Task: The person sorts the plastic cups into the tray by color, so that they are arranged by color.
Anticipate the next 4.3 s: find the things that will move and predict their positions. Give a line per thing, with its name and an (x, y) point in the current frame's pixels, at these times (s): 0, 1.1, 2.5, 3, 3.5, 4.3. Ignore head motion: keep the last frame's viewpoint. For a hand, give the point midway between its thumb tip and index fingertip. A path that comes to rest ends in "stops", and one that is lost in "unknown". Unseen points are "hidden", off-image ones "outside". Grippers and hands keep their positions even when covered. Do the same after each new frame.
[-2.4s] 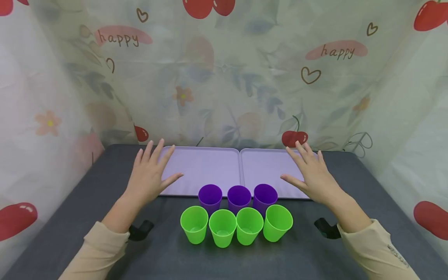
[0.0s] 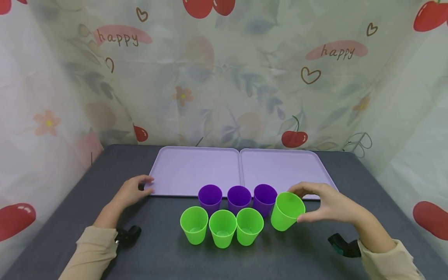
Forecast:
green plastic cup: (287, 211) (264, 171) (191, 162) (176, 166) (167, 173) (167, 178)
right hand: (289, 204) (268, 168) (194, 160) (178, 161) (170, 168) (171, 172)

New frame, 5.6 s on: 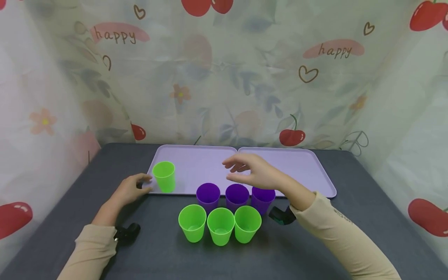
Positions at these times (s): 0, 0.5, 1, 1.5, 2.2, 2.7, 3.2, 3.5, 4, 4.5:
green plastic cup: (246, 224) (246, 224) (246, 224) (246, 224) (247, 223) (249, 222) (252, 219) (253, 214) (255, 204) (252, 188)
right hand: (225, 171) (247, 189) (249, 209) (249, 216) (248, 216) (250, 215) (253, 212) (255, 207) (257, 198) (255, 183)

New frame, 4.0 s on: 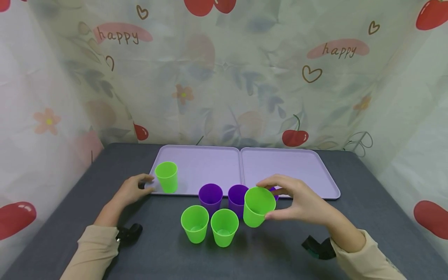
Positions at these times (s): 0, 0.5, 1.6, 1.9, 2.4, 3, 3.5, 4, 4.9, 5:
green plastic cup: (258, 206) (255, 190) (230, 162) (219, 159) (205, 158) (196, 160) (192, 166) (189, 172) (191, 176) (191, 176)
right hand: (260, 200) (258, 184) (232, 156) (221, 153) (206, 151) (195, 153) (190, 158) (188, 164) stops

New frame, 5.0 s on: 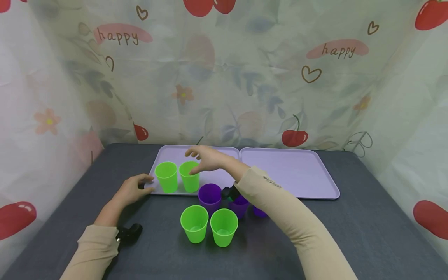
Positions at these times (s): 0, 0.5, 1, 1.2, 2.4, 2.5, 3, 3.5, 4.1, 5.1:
green plastic cup: (224, 227) (224, 227) (224, 227) (224, 227) (224, 227) (224, 227) (223, 227) (225, 225) (229, 216) (234, 189)
right hand: (190, 164) (200, 161) (219, 173) (226, 178) (228, 217) (228, 218) (224, 219) (225, 217) (229, 209) (237, 182)

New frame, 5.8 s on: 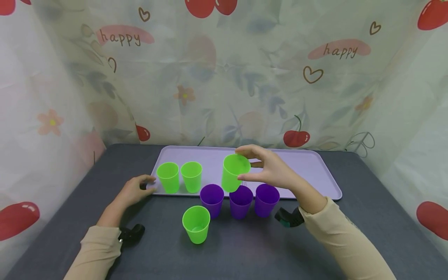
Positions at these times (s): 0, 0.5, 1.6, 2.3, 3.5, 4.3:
green plastic cup: (234, 172) (230, 166) (218, 168) (215, 173) stops
right hand: (236, 164) (230, 158) (216, 159) (214, 167) (214, 166) (206, 202)

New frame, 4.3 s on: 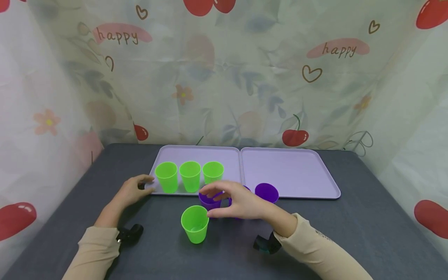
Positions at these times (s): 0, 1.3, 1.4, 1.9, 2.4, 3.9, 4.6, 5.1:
green plastic cup: (195, 224) (195, 224) (195, 224) (195, 225) (199, 219) (243, 177) (247, 163) (242, 161)
right hand: (205, 202) (193, 215) (193, 215) (193, 215) (197, 209) (244, 169) (249, 156) (241, 152)

